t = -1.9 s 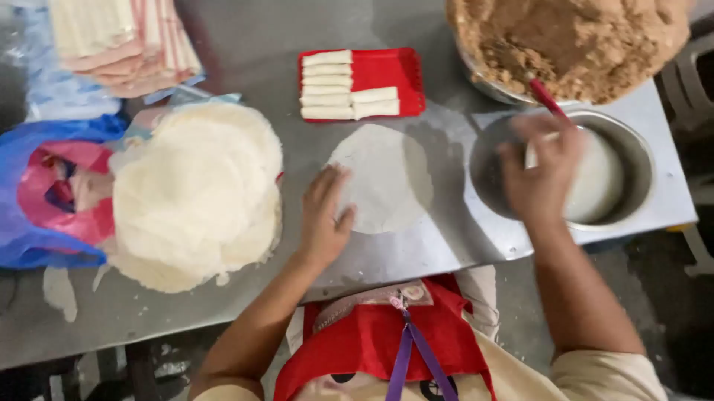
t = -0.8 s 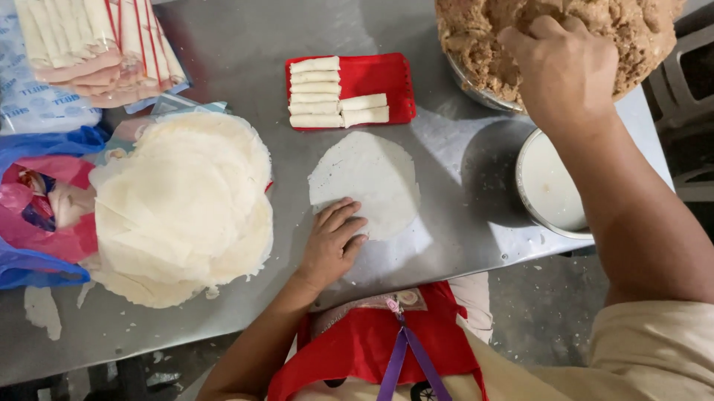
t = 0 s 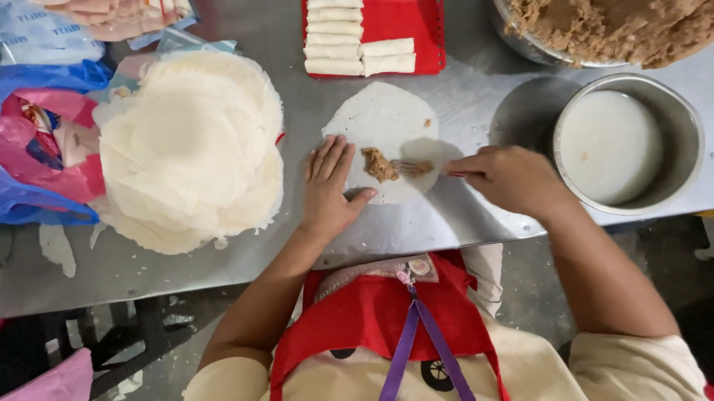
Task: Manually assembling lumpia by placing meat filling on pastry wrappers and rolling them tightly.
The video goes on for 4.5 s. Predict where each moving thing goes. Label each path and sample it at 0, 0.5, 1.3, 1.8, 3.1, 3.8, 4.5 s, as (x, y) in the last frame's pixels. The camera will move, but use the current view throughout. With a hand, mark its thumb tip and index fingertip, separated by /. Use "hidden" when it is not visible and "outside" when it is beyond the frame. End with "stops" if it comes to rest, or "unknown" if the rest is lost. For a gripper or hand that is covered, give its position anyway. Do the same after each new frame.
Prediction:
red-handled fork: (442, 169) (430, 166) (421, 153) (546, 70) (590, 70) stops
thin round lumpia wrapper: (382, 141) (382, 141) (382, 141) (382, 141) (381, 145) (381, 157) (383, 157)
left hand: (376, 192)/(353, 146) (378, 194)/(353, 146) (379, 194)/(354, 147) (378, 196)/(352, 144) (377, 184)/(373, 187) (386, 189)/(392, 182) (393, 187)/(399, 178)
right hand: (468, 175)/(448, 168) (453, 170)/(436, 162) (450, 181)/(434, 163) (581, 122)/(560, 92) (412, 198)/(408, 178) (410, 189)/(406, 184) (413, 189)/(417, 180)

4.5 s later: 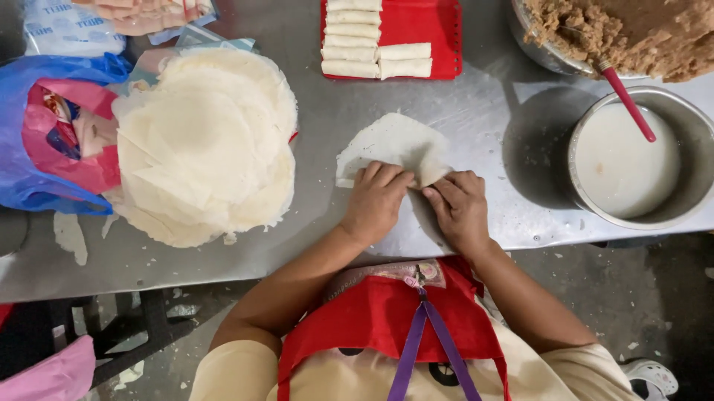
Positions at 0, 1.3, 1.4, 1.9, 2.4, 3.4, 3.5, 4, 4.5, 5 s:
thin round lumpia wrapper: (396, 156) (395, 156) (394, 156) (394, 156) (397, 153) (397, 141) (396, 142) (393, 152) (404, 135) (403, 132)
left hand: (404, 187)/(411, 178) (383, 188)/(400, 176) (387, 189)/(401, 174) (390, 189)/(400, 167) (389, 172)/(392, 166) (389, 152)/(394, 151) (389, 156)/(393, 147) (380, 144)/(381, 144) (405, 163)/(401, 125) (396, 142)/(398, 122)
right hand: (424, 190)/(429, 180) (533, 182)/(569, 148) (469, 187)/(490, 142) (383, 162)/(387, 131) (404, 178)/(407, 160) (405, 140)/(412, 138) (399, 158)/(405, 141) (406, 145)/(409, 146) (426, 130)/(406, 124) (417, 140)/(408, 111)

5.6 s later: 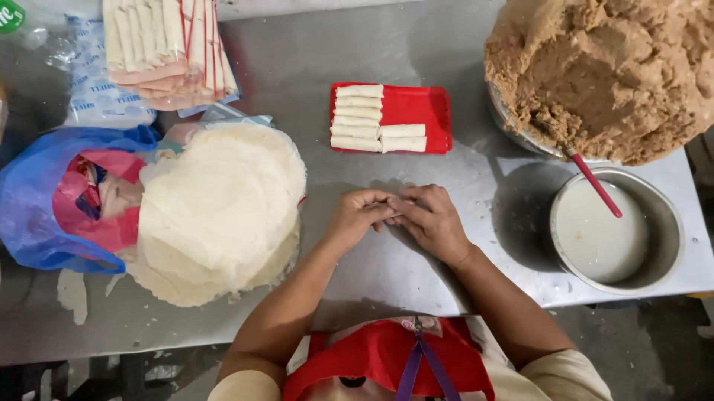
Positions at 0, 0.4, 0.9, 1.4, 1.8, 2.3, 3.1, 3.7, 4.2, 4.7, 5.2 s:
red-handled fork: (579, 160) (579, 160) (579, 160) (579, 160) (579, 160) (579, 160) (579, 160) (647, 118) (523, 192) (469, 248) (443, 238)
thin round lumpia wrapper: (395, 205) (409, 106) (407, 119) stops
thin round lumpia wrapper: hidden hidden hidden hidden hidden (229, 201) (405, 207) stops
left hand: (393, 209)/(397, 199) (373, 161)/(355, 113) (382, 156)/(360, 114) (381, 149)/(361, 112) (380, 168)/(358, 116) (233, 214)/(225, 197) (414, 277)/(408, 261) (401, 262)/(406, 264) (399, 265)/(399, 255) (392, 261)/(398, 241) (390, 263)/(395, 253)
right hand: (392, 216)/(391, 202) (416, 115)/(422, 101) (440, 129)/(415, 111) (427, 117)/(410, 108) (441, 142)/(416, 101) (392, 211)/(356, 204) (578, 195)/(589, 171) (652, 141)/(666, 107) (522, 218)/(523, 212) (489, 257)/(468, 247) (463, 247)/(450, 238)

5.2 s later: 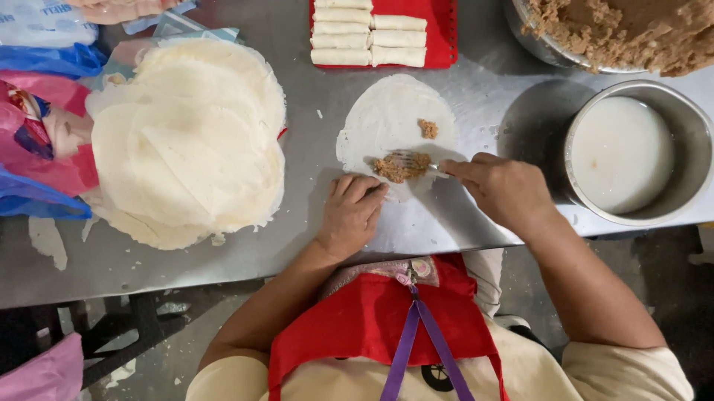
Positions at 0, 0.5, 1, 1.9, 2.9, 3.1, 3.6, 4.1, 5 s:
red-handled fork: (441, 169) (430, 168) (640, 51) (626, 63) stops
thin round lumpia wrapper: (396, 136) (396, 136) (396, 136) (396, 136) (398, 153) (399, 155) (390, 158) (402, 158) (400, 157)
left hand: (381, 198)/(388, 188) (381, 197)/(386, 190) (381, 197)/(387, 191) (385, 201)/(385, 208) (407, 198)/(414, 187) (406, 186)/(411, 176) (362, 194)/(361, 172) (396, 196)/(410, 176) (396, 201)/(405, 178)
right hand: (463, 179)/(448, 170) (449, 168)/(432, 164) (666, 81)/(641, 32) (579, 45)/outside (424, 184)/(428, 173) (424, 201)/(428, 196) (406, 192)/(408, 175) (495, 184)/(509, 160) (407, 158)/(413, 117)

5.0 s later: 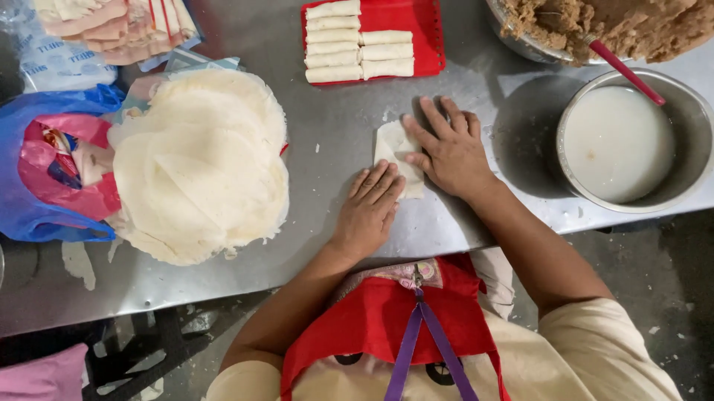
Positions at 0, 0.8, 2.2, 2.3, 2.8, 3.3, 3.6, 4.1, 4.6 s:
thin round lumpia wrapper: (399, 160) (399, 157) (399, 144) (400, 144) (401, 158) (398, 147) (398, 142) (403, 130) (391, 141)
left hand: (397, 203)/(404, 179) (390, 175)/(393, 171) (394, 161)/(396, 151) (393, 159)/(395, 149) (389, 158)/(392, 156) (379, 127)/(378, 132) (375, 120)/(381, 114) (392, 138)/(402, 119) (398, 141)/(396, 129)
right hand: (404, 160)/(408, 120) (409, 179)/(414, 170) (409, 149)/(412, 140) (402, 164)/(408, 144) (410, 155)/(411, 154) (411, 127)/(412, 125) (421, 117)/(412, 117) (426, 136)/(408, 112) (401, 149)/(400, 130)

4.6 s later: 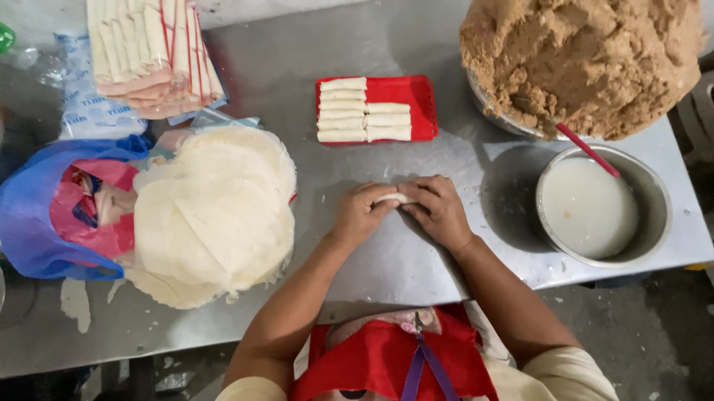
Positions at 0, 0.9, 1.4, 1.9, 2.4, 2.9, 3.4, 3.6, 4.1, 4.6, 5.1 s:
red-handled fork: (564, 129) (564, 129) (564, 129) (564, 129) (564, 129) (564, 129) (564, 129) (564, 129) (564, 129) (581, 106) (578, 107)
thin round lumpia wrapper: (394, 198) (390, 97) stops
thin round lumpia wrapper: hidden hidden hidden (222, 201) (298, 234) (351, 224) (349, 233) (385, 201) (369, 198) stops
left hand: (399, 198)/(398, 187) (352, 169)/(330, 137) (353, 171)/(334, 139) (231, 216)/(150, 203) (267, 229)/(268, 216) (317, 231)/(312, 206) (310, 207)/(307, 185) (316, 205)/(297, 173) (393, 256)/(393, 230) (381, 249)/(378, 234) (371, 241)/(373, 226)
right hand: (401, 205)/(401, 189) (408, 95)/(399, 88) (408, 97)/(403, 81) (378, 223)/(363, 222) (326, 264)/(323, 194) (382, 202)/(377, 217) (376, 227)/(373, 224) (397, 224)/(392, 222) (565, 160)/(574, 134) (601, 125)/(589, 104) (599, 132)/(575, 93)

